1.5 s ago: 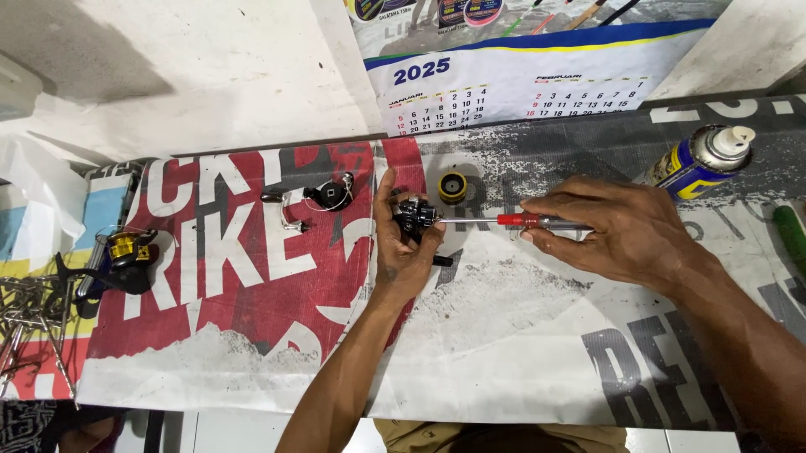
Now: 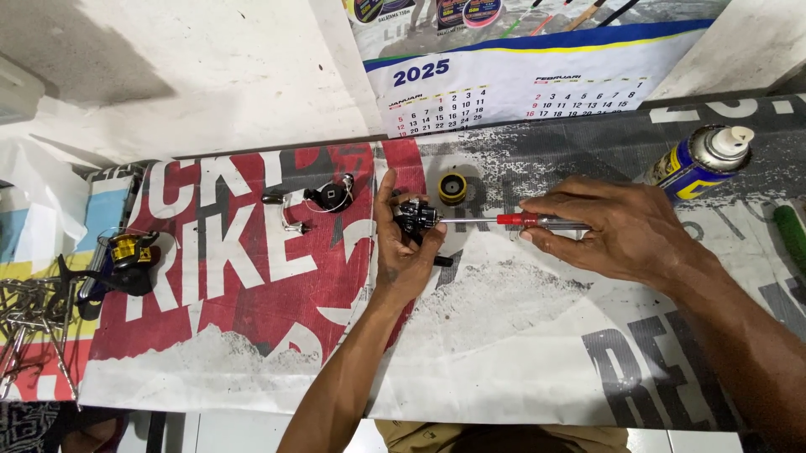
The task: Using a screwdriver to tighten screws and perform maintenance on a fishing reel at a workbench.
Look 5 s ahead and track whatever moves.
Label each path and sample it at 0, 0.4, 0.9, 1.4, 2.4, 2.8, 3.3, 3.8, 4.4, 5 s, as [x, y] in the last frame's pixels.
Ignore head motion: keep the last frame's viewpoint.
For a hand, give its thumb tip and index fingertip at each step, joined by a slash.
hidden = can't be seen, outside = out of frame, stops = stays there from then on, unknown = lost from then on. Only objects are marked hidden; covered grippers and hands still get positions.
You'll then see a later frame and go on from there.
screwdriver with red and clear handle: [516, 220] [512, 225] [503, 227] [502, 228] [499, 230] [498, 230] [498, 231] [494, 231] stops
left hand: [438, 225]/[392, 175] [439, 224]/[391, 173] [435, 225]/[398, 171] [432, 228]/[423, 192] [432, 226]/[423, 187] [431, 224]/[423, 189] [432, 225]/[425, 190] [430, 224]/[420, 189] stops
right hand: [530, 235]/[523, 204] [530, 253]/[528, 208] [523, 249]/[520, 219] [517, 248]/[518, 223] [511, 251]/[515, 216] [512, 249]/[517, 223] [519, 233]/[513, 237] [510, 249]/[516, 221] [514, 231]/[507, 231] [514, 248]/[512, 225]

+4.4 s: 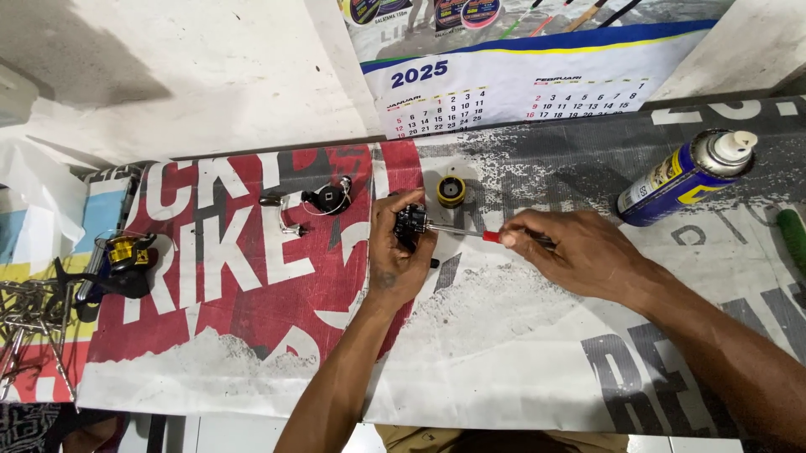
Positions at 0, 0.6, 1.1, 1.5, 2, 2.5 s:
left hand: [430, 226]/[419, 192] [425, 225]/[414, 191] [424, 229]/[416, 194] [428, 231]/[426, 202] [415, 236]/[406, 197] [417, 239]/[408, 197]
right hand: [513, 236]/[505, 235] [512, 252]/[510, 229] [504, 248]/[491, 233] [510, 254]/[487, 245] [514, 255]/[497, 231] [511, 255]/[494, 229]

